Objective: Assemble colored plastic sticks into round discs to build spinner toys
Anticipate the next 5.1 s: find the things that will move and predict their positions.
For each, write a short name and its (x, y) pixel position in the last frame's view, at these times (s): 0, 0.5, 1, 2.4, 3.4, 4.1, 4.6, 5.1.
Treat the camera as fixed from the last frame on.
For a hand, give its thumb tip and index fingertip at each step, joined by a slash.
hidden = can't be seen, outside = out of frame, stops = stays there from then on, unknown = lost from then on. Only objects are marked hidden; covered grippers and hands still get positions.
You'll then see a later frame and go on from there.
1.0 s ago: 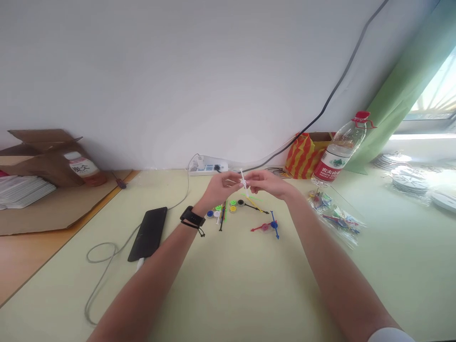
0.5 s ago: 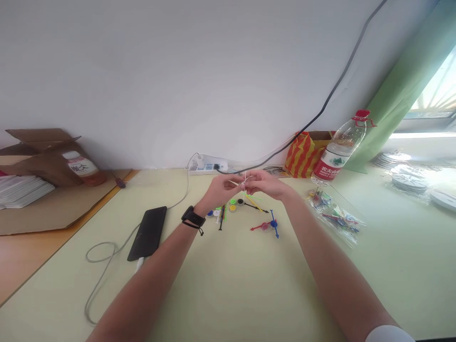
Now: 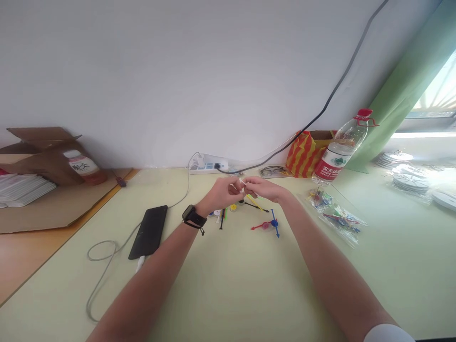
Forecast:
white round disc: (242, 190) (243, 208) hidden hidden (241, 206) stops
blue plastic stick: (275, 222) (275, 222) (277, 217) (255, 197) (255, 199) (255, 199) (255, 199) hidden
blue round disc: (274, 222) (274, 222) (277, 216) (242, 211) (233, 213) stops
red plastic stick: (261, 226) (261, 226) (261, 226) (261, 226) (249, 183) (246, 180) (251, 212) (251, 212)
red round disc: (265, 225) (265, 225) (265, 225) (265, 225) (249, 183) (244, 186) (245, 218) hidden
left hand: (247, 196)/(241, 196) (245, 213)/(247, 210) (249, 207)/(250, 204) (243, 217)/(244, 214) (251, 195)/(251, 183) (245, 196)/(246, 197) (247, 222)/(251, 221) (246, 214)/(248, 208)
right hand: (247, 192)/(245, 191) (271, 216)/(266, 214) (281, 221)/(275, 216) (251, 198)/(248, 195) (244, 191)/(248, 184) (249, 189)/(247, 188) (250, 198)/(249, 193) (254, 206)/(253, 201)

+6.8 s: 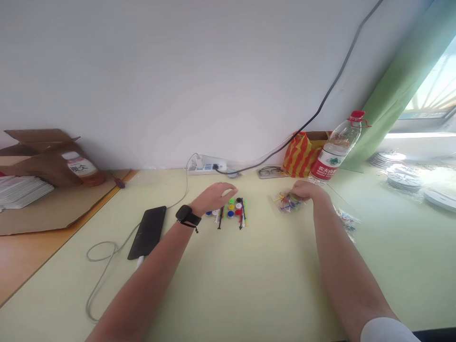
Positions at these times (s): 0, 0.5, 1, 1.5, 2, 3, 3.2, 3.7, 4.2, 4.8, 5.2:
clear plastic bag of parts: (287, 202) (277, 196) (277, 191) (278, 189) (281, 191) (284, 163) (271, 157) hidden hidden hidden hidden
yellow plastic stick: hidden hidden hidden hidden hidden hidden hidden hidden (282, 194) (262, 176) (261, 177)
yellow round disc: hidden hidden hidden hidden hidden hidden hidden hidden (283, 193) (261, 176) (259, 178)
left hand: (237, 191)/(238, 192) (216, 194)/(210, 201) (224, 196)/(217, 200) (227, 198)/(222, 202) (223, 194)/(216, 200) (247, 201)/(246, 193) (229, 176)/(228, 178) (241, 180)/(240, 180) (249, 184)/(247, 183) (266, 181)/(261, 183) (263, 182)/(260, 178)
right hand: (289, 195)/(295, 195) (281, 186)/(282, 185) (277, 180)/(277, 180) (281, 180)/(280, 179) (282, 179)/(279, 179) (295, 156)/(294, 151) (280, 159)/(281, 159) (263, 200)/(263, 191) (284, 200)/(282, 199) (258, 184)/(257, 179) (261, 180)/(260, 179)

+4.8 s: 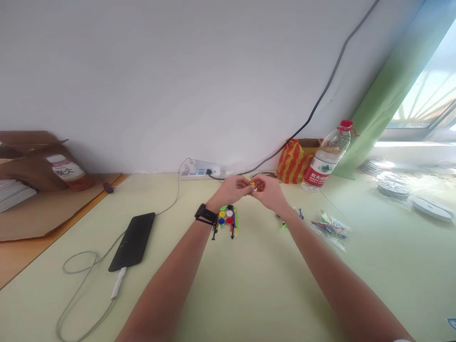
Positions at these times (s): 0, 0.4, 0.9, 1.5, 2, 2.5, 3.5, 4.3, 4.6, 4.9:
yellow plastic stick: (253, 183) (252, 184) (254, 200) (265, 217) stops
yellow round disc: (252, 183) (251, 185) (247, 201) (246, 206) (245, 210) stops
black plastic stick: hidden hidden hidden (276, 208) (257, 197) (261, 198) (270, 215) stops
black round disc: (260, 211) (260, 211) (260, 211) (280, 213) (257, 192) (257, 205) (252, 210) stops
red plastic stick: hidden hidden hidden hidden hidden hidden (267, 186) (266, 209) stops
red round disc: hidden hidden hidden hidden hidden hidden (268, 189) (255, 218) (247, 219) (244, 216)
left hand: (258, 189)/(254, 190) (254, 189)/(252, 185) (251, 209)/(252, 206) (248, 212)/(249, 207) (262, 195)/(260, 194) (260, 212)/(260, 207) (257, 195)/(257, 188) (255, 228)/(257, 222) (247, 226)/(253, 219) (246, 220)/(245, 209)
right hand: (250, 191)/(250, 186) (253, 187)/(252, 186) (254, 205)/(254, 202) (280, 214)/(281, 211) (258, 194)/(258, 193) (265, 201)/(260, 200) (268, 191)/(266, 189) (270, 207)/(266, 205) (289, 217)/(282, 214) (292, 216)/(289, 213)

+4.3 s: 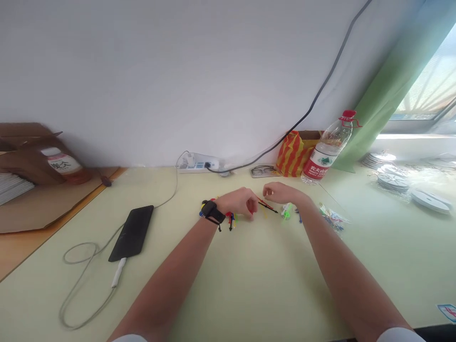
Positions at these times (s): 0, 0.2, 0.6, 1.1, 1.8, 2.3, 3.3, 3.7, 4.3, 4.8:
red round disc: (252, 211) (244, 212) (240, 208) stops
white plastic stick: (289, 207) (289, 206) (290, 206) (284, 197) (262, 181) (265, 195) hidden hidden hidden hidden
white round disc: (288, 208) (289, 208) (290, 208) (289, 197) (260, 184) (258, 208) (249, 210) stops
green plastic stick: (286, 215) (286, 215) (286, 215) (286, 215) (286, 215) (286, 215) (263, 182) (262, 182) (266, 204) (266, 204)
green round disc: (287, 214) (287, 214) (287, 214) (287, 214) (287, 214) (287, 214) (262, 184) (258, 187) (238, 216) (240, 216)
left hand: (253, 221)/(255, 215) (245, 218)/(251, 212) (244, 213)/(244, 202) (249, 200)/(247, 195) (259, 190)/(265, 186) (259, 212)/(262, 210) (266, 192)/(265, 186) (264, 202)/(258, 200) (246, 222)/(246, 211) (253, 212)/(249, 201)
right hand: (268, 200)/(265, 199) (287, 210)/(280, 207) (290, 209)/(287, 206) (288, 201)/(288, 196) (261, 189)/(260, 187) (267, 199)/(263, 196) (262, 191)/(260, 187) (264, 189)/(260, 188) (290, 203)/(294, 198) (296, 208)/(300, 203)

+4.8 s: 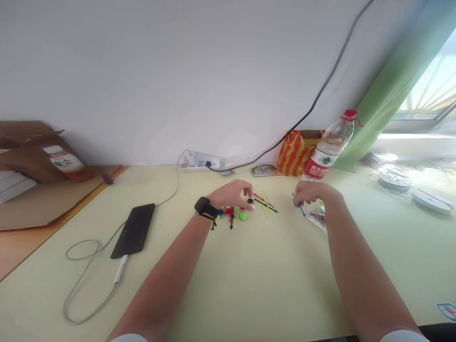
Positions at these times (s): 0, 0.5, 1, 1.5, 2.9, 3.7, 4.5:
blue plastic stick: (299, 204) (276, 181) (263, 176) (267, 198) (248, 216) stops
blue round disc: (299, 203) (276, 182) (262, 179) (257, 215) (245, 214) stops
clear plastic bag of parts: (318, 218) (318, 218) (318, 218) (318, 218) (318, 218) (286, 189) (287, 187)
left hand: (253, 210)/(250, 199) (259, 198)/(254, 189) (265, 186)/(264, 184) (259, 223)/(265, 218) (246, 194)/(242, 193) (250, 197)/(247, 197) (257, 201)/(253, 201)
right hand: (296, 207)/(300, 202) (272, 184)/(276, 182) (264, 185)/(262, 182) (259, 200)/(261, 193) (289, 196)/(293, 193) (284, 183)/(296, 184) (291, 172)/(293, 174)

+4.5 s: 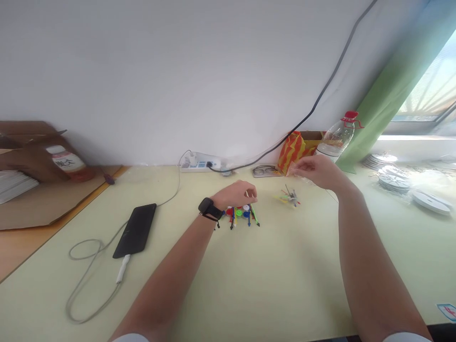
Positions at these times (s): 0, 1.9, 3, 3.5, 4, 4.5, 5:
yellow plastic stick: hidden (283, 200) (263, 172) (260, 175) (262, 178) (263, 203) (263, 203)
yellow round disc: hidden (283, 202) (261, 174) (259, 176) (260, 180) (258, 202) (256, 203)
left hand: (258, 201)/(254, 202) (252, 179)/(253, 179) (263, 177)/(263, 171) (262, 178)/(260, 179) (265, 187)/(261, 189) (263, 209)/(263, 206) (260, 214)/(254, 202)
right hand: (292, 173)/(294, 175) (288, 206)/(282, 203) (261, 178)/(259, 176) (260, 181)/(260, 180) (262, 186)/(263, 185) (277, 200)/(277, 195) (294, 206)/(292, 202)

